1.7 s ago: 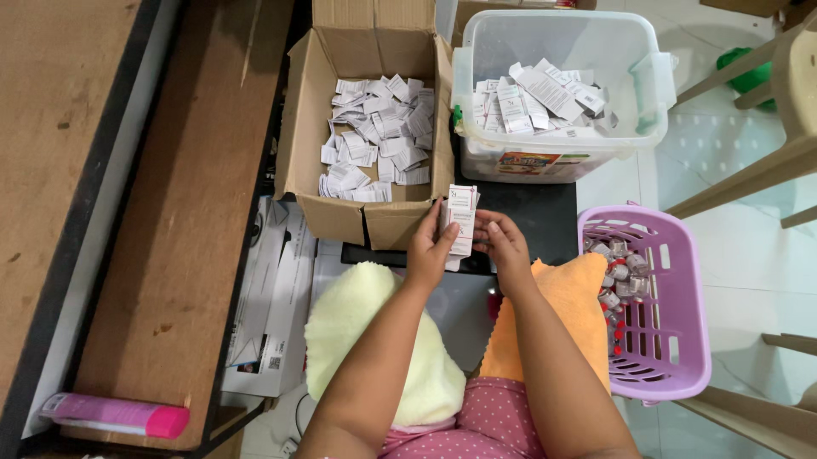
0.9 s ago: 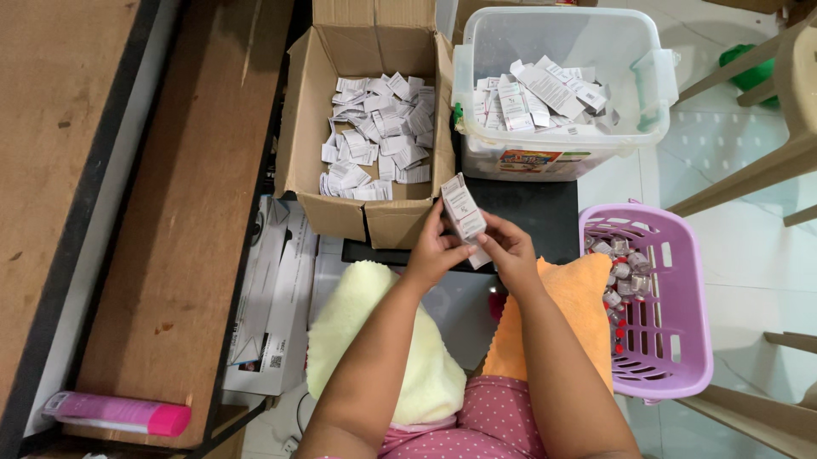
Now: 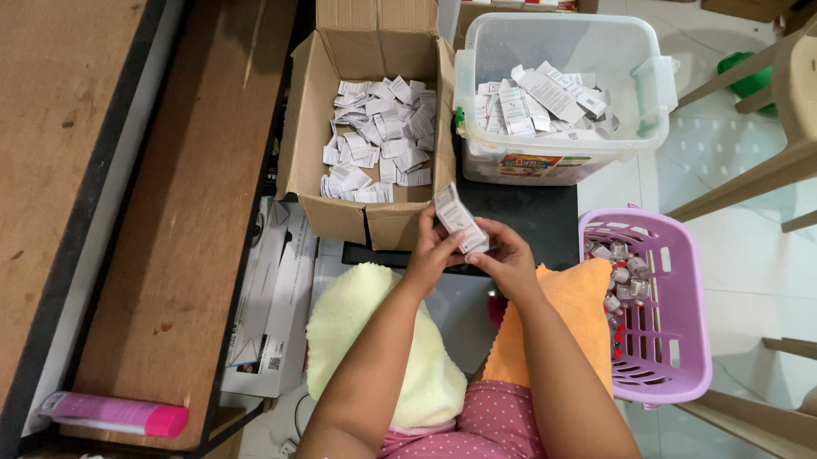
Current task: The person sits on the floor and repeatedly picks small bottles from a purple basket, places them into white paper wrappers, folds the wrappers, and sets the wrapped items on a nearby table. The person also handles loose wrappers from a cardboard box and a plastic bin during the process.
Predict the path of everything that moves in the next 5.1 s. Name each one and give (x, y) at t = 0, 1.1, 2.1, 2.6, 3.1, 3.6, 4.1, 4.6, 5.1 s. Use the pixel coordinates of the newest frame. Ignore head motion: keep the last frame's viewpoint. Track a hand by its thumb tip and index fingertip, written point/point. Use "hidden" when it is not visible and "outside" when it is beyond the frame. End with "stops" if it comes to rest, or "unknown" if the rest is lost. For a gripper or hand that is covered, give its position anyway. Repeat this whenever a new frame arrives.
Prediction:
small white printed carton: (461, 222) (458, 232) (472, 235) (469, 238) (476, 259) (476, 271) (478, 266) (480, 252) (467, 236)
red-capped glass vial: hidden hidden hidden hidden hidden hidden (616, 292) (599, 216) (479, 240)
left hand: (457, 230)/(445, 205) (462, 244)/(451, 222) (465, 249)/(453, 232) (459, 250)/(448, 246) (471, 267)/(470, 248) (465, 280)/(480, 260) (466, 274)/(480, 250) (472, 258)/(475, 234) (469, 247)/(461, 220)
right hand: (472, 257)/(478, 222) (473, 254)/(481, 216) (474, 254)/(485, 211) (462, 258)/(477, 222) (542, 264)/(561, 233) (616, 294)/(610, 296) (624, 287)/(633, 299) (600, 234)/(621, 210) (484, 256)/(493, 230)

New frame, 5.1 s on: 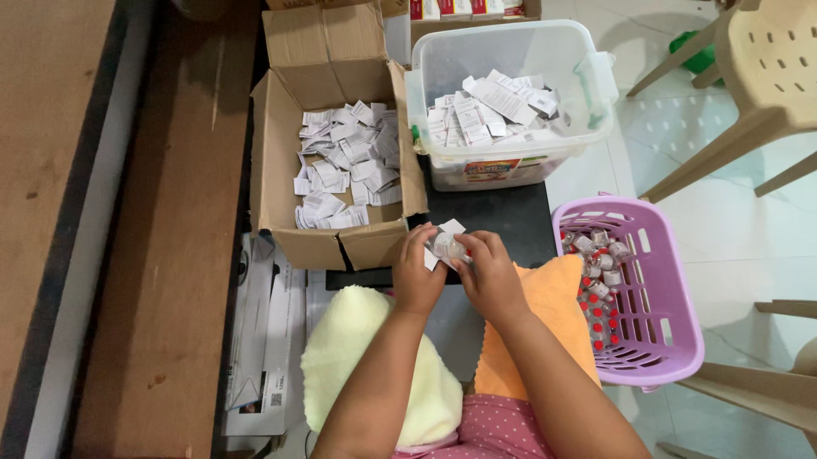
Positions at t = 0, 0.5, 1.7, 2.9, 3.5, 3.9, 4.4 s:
small white printed carton: (440, 245) (441, 246) (449, 244) (450, 250) (453, 257) (455, 262) (227, 367)
left hand: (444, 255)/(432, 230) (445, 254)/(427, 228) (456, 255)/(439, 241) (453, 264)/(450, 248) (461, 267)/(452, 243) (465, 278)/(447, 250) (259, 376)/(207, 342)
right hand: (457, 262)/(461, 236) (445, 257)/(452, 235) (482, 250)/(461, 232) (460, 244)/(465, 241) (461, 230)/(441, 229) (473, 240)/(451, 241) (401, 319)/(392, 281)

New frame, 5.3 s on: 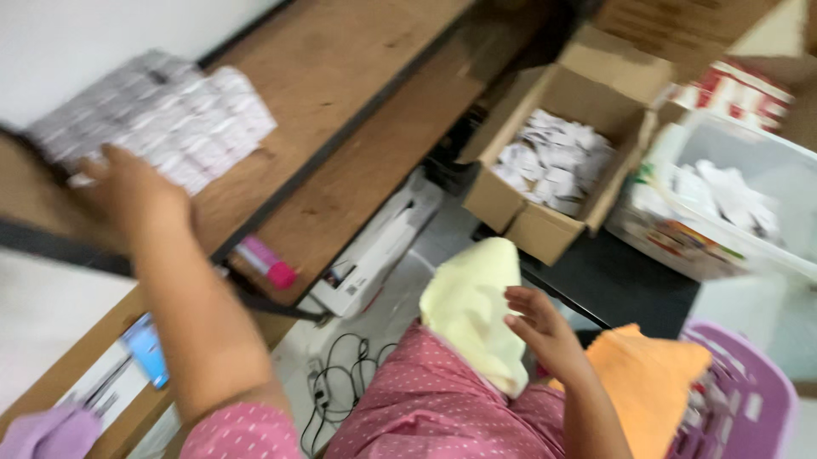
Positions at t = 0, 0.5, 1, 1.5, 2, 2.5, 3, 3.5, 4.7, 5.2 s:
small white printed carton: (728, 194) (728, 194) (728, 194) (728, 194) (728, 194) (810, 167) (601, 265) (604, 263) (606, 250) (601, 263)
left hand: (153, 178)/(96, 142) (538, 199)/(539, 195) (506, 191)/(501, 189) (587, 264)/(599, 260) (587, 287)/(597, 285) (600, 322)/(618, 294) (608, 276)/(603, 249) (601, 271)/(596, 241) (598, 263)/(600, 234) (599, 284)/(603, 246)
right hand: (509, 319)/(510, 295) (593, 298)/(594, 294) (571, 301)/(571, 293) (597, 292)/(599, 281) (744, 209)/(769, 190) (777, 193)/(807, 181) (604, 286)/(610, 265) (607, 282)/(618, 262) (606, 281)/(627, 267) (601, 288)/(625, 260)

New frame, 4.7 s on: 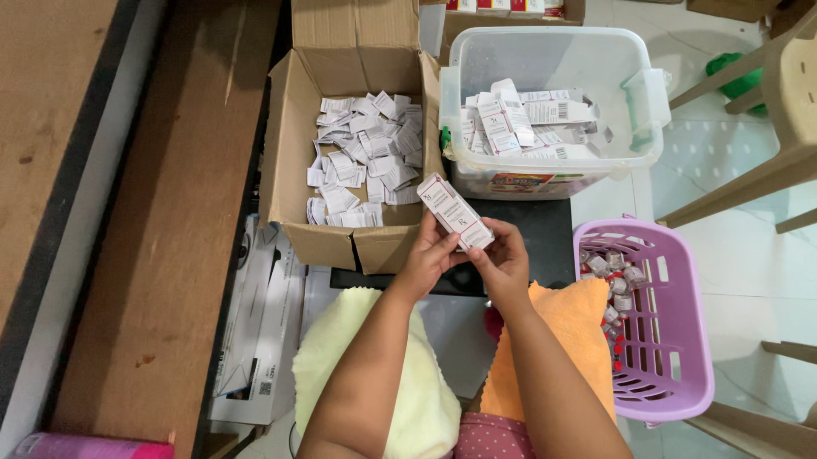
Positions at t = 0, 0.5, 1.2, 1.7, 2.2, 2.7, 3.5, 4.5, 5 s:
small white printed carton: (456, 214) (458, 231) (478, 239) (475, 234) (458, 228) (462, 226) (507, 208) stops
folded paper leaflet: hidden hidden hidden hidden hidden hidden (540, 218) (495, 273) (488, 274)
left hand: (455, 233)/(445, 195) (468, 254)/(452, 209) (470, 255)/(471, 227) (465, 252)/(460, 216) (470, 244)/(444, 215) (475, 246)/(446, 225) (480, 250)/(478, 226) (488, 274)/(489, 263) (479, 275)/(480, 262)
right hand: (471, 250)/(484, 221) (469, 263)/(480, 212) (488, 247)/(476, 210) (481, 245)/(478, 213) (469, 244)/(469, 215) (504, 224)/(506, 205) (537, 227)/(536, 226) (599, 293)/(605, 292) (563, 286)/(585, 299)

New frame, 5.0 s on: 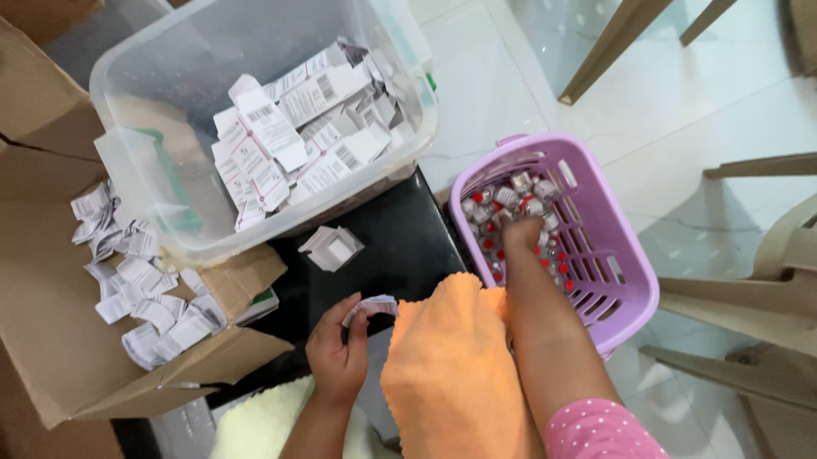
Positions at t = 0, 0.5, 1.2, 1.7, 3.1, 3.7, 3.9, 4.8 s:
small white printed carton: (331, 247) (331, 247) (331, 247) (331, 247) (331, 247) (328, 266) (323, 274) (314, 280)
folded paper leaflet: (371, 307) (369, 301) (321, 279) (301, 298) (325, 236) (330, 241) (328, 244) hidden
red-capped glass vial: hidden (512, 191) (324, 289) (311, 286) (349, 236) (345, 243) (342, 249) (339, 258)
left hand: (361, 314)/(356, 299) (363, 307)/(354, 295) (327, 275)/(320, 255) (321, 312)/(298, 269) (379, 274)/(333, 236) (356, 259)/(327, 247) (353, 264)/(323, 249) (350, 268)/(328, 244)
right hand: (501, 213)/(529, 216) (523, 199)/(522, 182) (334, 307)/(328, 264) (334, 298)/(320, 263) (347, 253)/(354, 217) (337, 260)/(342, 226) (341, 264)/(345, 233) (341, 274)/(334, 243)

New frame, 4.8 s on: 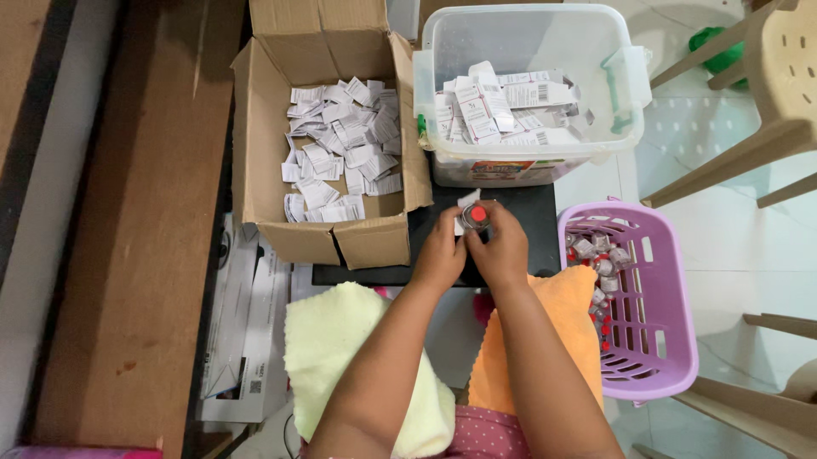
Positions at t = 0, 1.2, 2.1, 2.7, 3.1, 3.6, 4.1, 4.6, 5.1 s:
small white printed carton: (468, 217) (471, 219) (464, 220) (463, 220) (465, 225) (402, 300) outside outside outside
left hand: (465, 235)/(460, 210) (466, 236)/(442, 216) (456, 233)/(448, 212) (458, 236)/(458, 223) (458, 237)/(459, 228) (418, 288)/(406, 264) outside outside (310, 349)/(287, 327)
right hand: (470, 230)/(479, 204) (481, 224)/(500, 207) (473, 229)/(465, 214) (473, 233)/(470, 223) (463, 246)/(471, 229) (428, 286)/(423, 269) (417, 323)/(416, 312) (416, 331)/(413, 321) (466, 327)/(468, 321)

